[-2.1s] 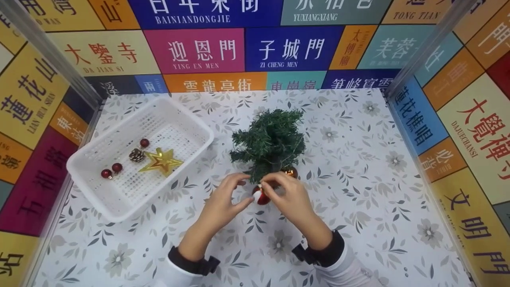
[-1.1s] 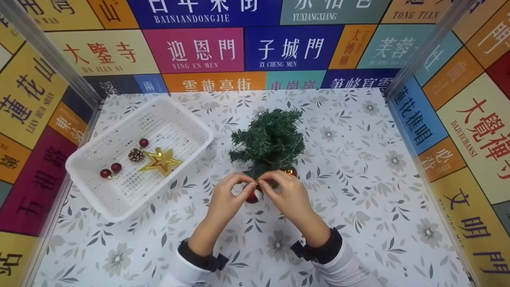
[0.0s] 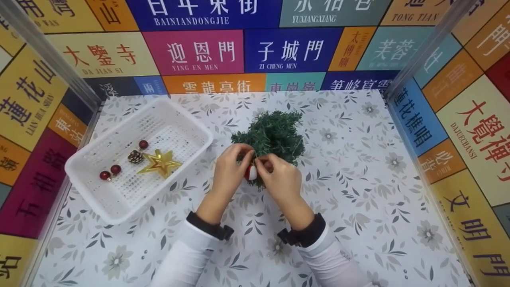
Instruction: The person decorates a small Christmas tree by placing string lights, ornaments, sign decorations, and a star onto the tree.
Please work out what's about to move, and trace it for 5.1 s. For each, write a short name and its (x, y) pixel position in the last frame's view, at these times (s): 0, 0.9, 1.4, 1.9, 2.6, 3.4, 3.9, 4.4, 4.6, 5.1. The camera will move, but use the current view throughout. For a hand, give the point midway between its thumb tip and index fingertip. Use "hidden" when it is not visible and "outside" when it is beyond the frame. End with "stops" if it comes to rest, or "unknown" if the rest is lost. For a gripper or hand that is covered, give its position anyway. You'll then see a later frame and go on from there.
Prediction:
red and white striped bauble: (251, 172) (254, 172) (254, 175) (250, 175) (252, 134) stops
left hand: (257, 147) (256, 152) (257, 155) (249, 158) (235, 168) (263, 185) (270, 190) (270, 188) (272, 191) (276, 192)
right hand: (264, 156) (267, 157) (264, 159) (277, 157) (318, 155) (296, 168) unknown

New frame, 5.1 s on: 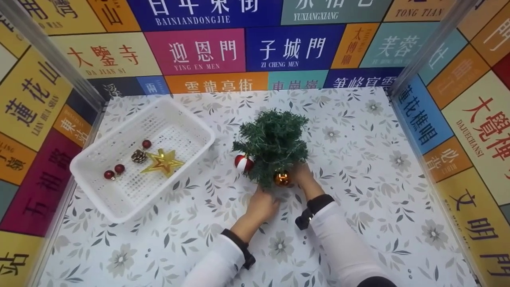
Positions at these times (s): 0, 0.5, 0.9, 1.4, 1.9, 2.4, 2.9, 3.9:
left hand: (278, 191) (276, 186) (273, 185) (267, 173) (259, 175) (209, 163) (141, 149) (128, 171)
right hand: (295, 161) (295, 159) (291, 166) (289, 175) (293, 176) (320, 164) (338, 163) (334, 166)

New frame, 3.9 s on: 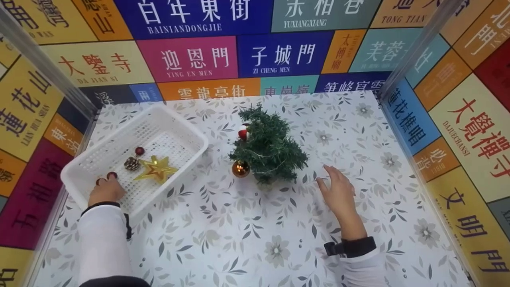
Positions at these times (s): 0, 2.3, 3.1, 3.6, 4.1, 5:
small dark red bauble: (112, 176) hidden (114, 171) hidden hidden (162, 157)

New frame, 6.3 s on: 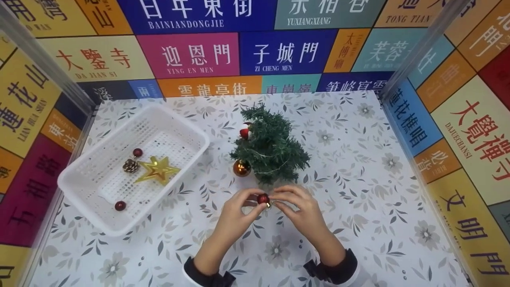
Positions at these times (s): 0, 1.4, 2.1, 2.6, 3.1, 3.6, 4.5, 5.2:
small dark red bauble: (263, 199) (263, 206) (270, 195) (268, 191) stops
left hand: (270, 195) (278, 196) (274, 189) (271, 179) (269, 182) (269, 185) (246, 182) (168, 164)
right hand: (277, 196) (277, 196) (281, 190) (280, 176) (279, 179) (276, 184) (296, 176) (321, 172)

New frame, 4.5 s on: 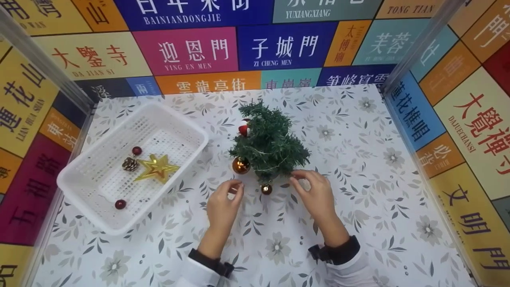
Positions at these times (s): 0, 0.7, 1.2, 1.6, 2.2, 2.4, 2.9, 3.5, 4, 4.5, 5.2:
small dark red bauble: (120, 204) (120, 204) hidden hidden hidden hidden (139, 181) (171, 171) (224, 182) (263, 195) (266, 199)
left hand: (246, 179) (167, 163) (130, 186) (136, 197) (137, 197) (143, 188) (149, 177) (179, 167) (231, 179) (271, 192) (275, 196)
right hand: (296, 173) (321, 168) (326, 167) (325, 167) (326, 168) (327, 167) (330, 164) (328, 163) (314, 170) (279, 185) (292, 185)

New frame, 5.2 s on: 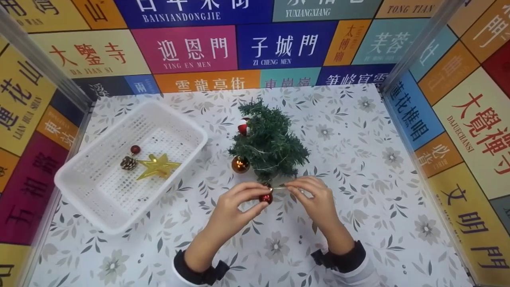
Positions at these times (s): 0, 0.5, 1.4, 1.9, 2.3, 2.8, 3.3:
small dark red bauble: (266, 198) (272, 197) (284, 192) (288, 190) hidden hidden hidden
left hand: (274, 196) (279, 194) (300, 180) (297, 173) (292, 166) (288, 164) (286, 167)
right hand: (291, 184) (298, 182) (299, 176) (302, 168) (302, 160) (296, 156) (293, 166)

